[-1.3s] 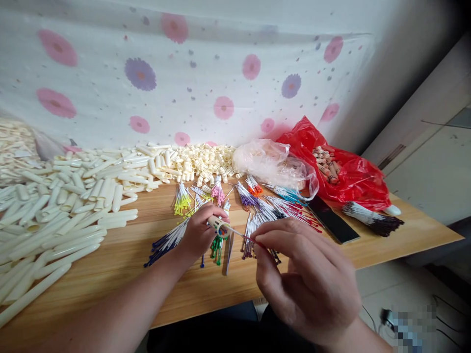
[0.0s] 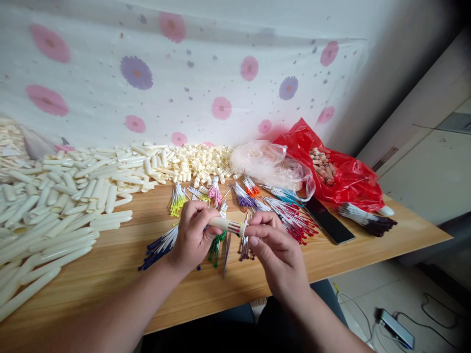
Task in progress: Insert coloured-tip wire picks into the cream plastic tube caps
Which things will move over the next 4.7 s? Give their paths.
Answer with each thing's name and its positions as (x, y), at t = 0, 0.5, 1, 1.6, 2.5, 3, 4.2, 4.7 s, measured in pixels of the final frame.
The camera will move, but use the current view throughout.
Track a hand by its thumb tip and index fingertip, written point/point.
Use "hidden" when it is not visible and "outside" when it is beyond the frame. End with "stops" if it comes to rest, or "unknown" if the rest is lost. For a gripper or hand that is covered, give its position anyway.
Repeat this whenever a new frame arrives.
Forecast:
cream slotted plastic tube: (227, 226) (219, 217) (214, 215) (213, 212) (210, 217) (209, 225) (208, 216) (207, 217)
left hand: (221, 231)/(222, 218) (223, 221)/(218, 219) (222, 215)/(217, 217) (220, 214)/(217, 214) (231, 224)/(233, 228) (231, 227)/(227, 234) stops
right hand: (253, 236)/(244, 234) (270, 246)/(267, 248) (258, 258)/(251, 258) (246, 260)/(248, 262) (237, 217)/(242, 219) (235, 220)/(237, 218) (235, 219)/(231, 212) (235, 216)/(232, 217)

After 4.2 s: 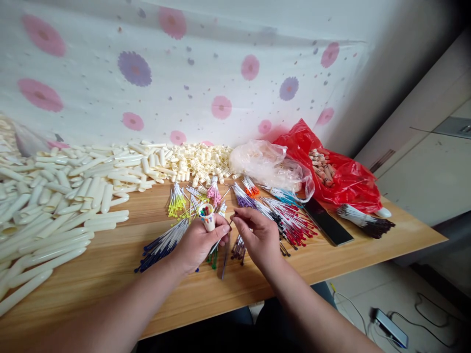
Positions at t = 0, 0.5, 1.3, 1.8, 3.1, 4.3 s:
left hand: (230, 227)/(229, 236) (230, 229)/(229, 237) (230, 224)/(226, 233) (231, 226)/(225, 235) (233, 223)/(229, 225) (227, 225)/(223, 230)
right hand: (235, 221)/(231, 213) (235, 217)/(231, 218) (232, 222)/(235, 223) (234, 217)/(236, 221) (231, 223)/(233, 224) (232, 220)/(232, 225)

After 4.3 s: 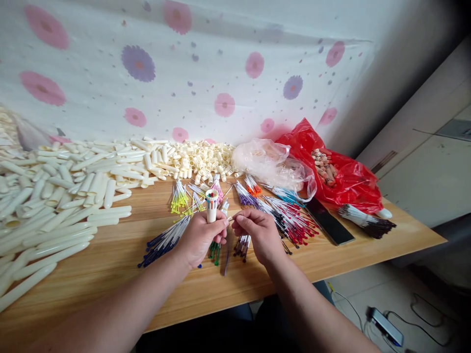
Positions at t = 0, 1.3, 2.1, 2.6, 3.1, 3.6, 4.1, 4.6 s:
cream slotted plastic tube: (212, 206) (216, 206) (212, 211) (212, 211) (211, 209) (213, 208) (215, 211) (218, 218)
brown-tipped white pick: (230, 219) (232, 223) (236, 222) (236, 224) (235, 224) (235, 221) (228, 234) (238, 223)
left hand: (230, 222)/(227, 227) (237, 222)/(227, 231) (236, 225)/(233, 233) (237, 227)/(232, 234) (237, 226)/(231, 232) (236, 226)/(232, 233) (237, 225)/(234, 234) (231, 221)/(229, 230)
right hand: (236, 217)/(235, 222) (233, 218)/(236, 225) (247, 216)/(244, 222) (247, 217)/(244, 224) (241, 217)/(240, 225) (249, 214)/(247, 209) (244, 213)/(242, 219) (259, 210)/(255, 213)

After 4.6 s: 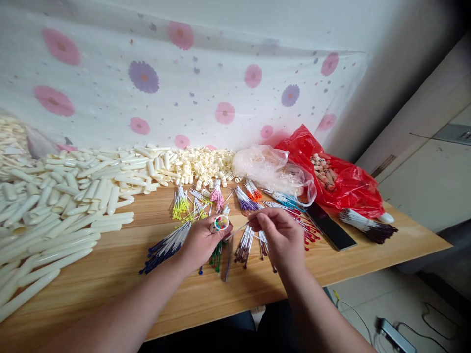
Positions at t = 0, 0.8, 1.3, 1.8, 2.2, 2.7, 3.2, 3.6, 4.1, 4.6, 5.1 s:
cream slotted plastic tube: (219, 224) (223, 227) (222, 231) (228, 227) (227, 225) (230, 226) (231, 225) (231, 223) (229, 221) (233, 225) (230, 223)
brown-tipped white pick: (238, 228) (253, 239) (250, 242) (255, 236) (249, 229) hidden hidden hidden hidden hidden hidden
left hand: (231, 226)/(230, 235) (232, 227)/(230, 224) (232, 228)/(231, 225) (224, 230)/(230, 214) (226, 230)/(228, 216) (228, 230)/(229, 218) (230, 228)/(227, 216) (228, 226)/(225, 213) (228, 224)/(226, 215) (230, 229)/(235, 232) (229, 228)/(231, 227)
right hand: (259, 215)/(255, 218) (280, 267)/(274, 253) (273, 277)/(269, 262) (274, 260)/(279, 242) (262, 242)/(259, 232) (252, 234)/(249, 233) (251, 230)/(253, 234) (252, 226)/(251, 235) (256, 228)/(246, 227) (254, 236)/(239, 227) (253, 235)/(238, 229)

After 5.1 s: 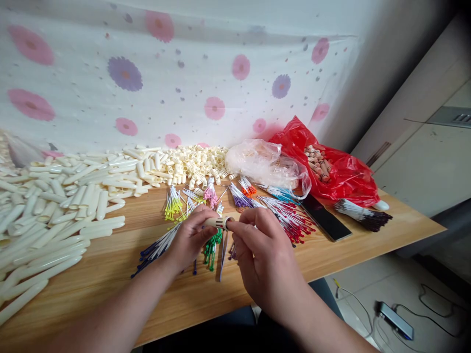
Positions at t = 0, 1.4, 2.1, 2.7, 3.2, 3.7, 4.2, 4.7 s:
cream slotted plastic tube: (217, 223) (220, 227) (207, 209) (193, 216) (201, 222) (203, 226) (205, 228) (207, 230)
metal tweezers: (223, 257) (223, 257) (223, 257) (219, 263) (258, 251) (234, 245) (237, 244) (238, 239)
left hand: (217, 228)/(221, 226) (219, 228)/(223, 242) (206, 221)/(213, 229) (212, 220)/(204, 229) (216, 224)/(208, 232) (221, 231)/(206, 239) stops
right hand: (239, 234)/(223, 229) (235, 240)/(227, 235) (267, 239)/(262, 240) (221, 258)/(221, 261) (244, 252)/(230, 235) (229, 245)/(212, 237) (231, 244)/(216, 237) (235, 237)/(219, 234)

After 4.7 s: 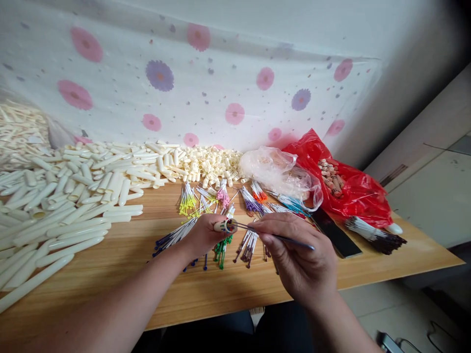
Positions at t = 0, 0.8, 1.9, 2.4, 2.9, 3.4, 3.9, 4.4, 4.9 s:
cream slotted plastic tube: (224, 227) (227, 226) (233, 220) (235, 221) (234, 225) (232, 221) (235, 223) (237, 226) (238, 228)
metal tweezers: (272, 235) (284, 237) (296, 237) (314, 244) hidden (316, 207) (309, 209) (309, 224) (310, 226)
left hand: (239, 228)/(221, 239) (243, 232)/(226, 239) (231, 222)/(238, 224) (231, 222)/(235, 234) (231, 225)/(241, 236) (227, 222)/(239, 239) (230, 225)/(241, 242) (230, 224)/(239, 246) (233, 226)/(233, 249)
right hand: (264, 235)/(252, 230) (270, 242)/(259, 236) (279, 239)/(273, 229) (280, 248)/(275, 232) (276, 230)/(267, 223) (280, 231)/(273, 218) (278, 233)/(268, 220) (278, 236)/(269, 225) (286, 238)/(280, 227)

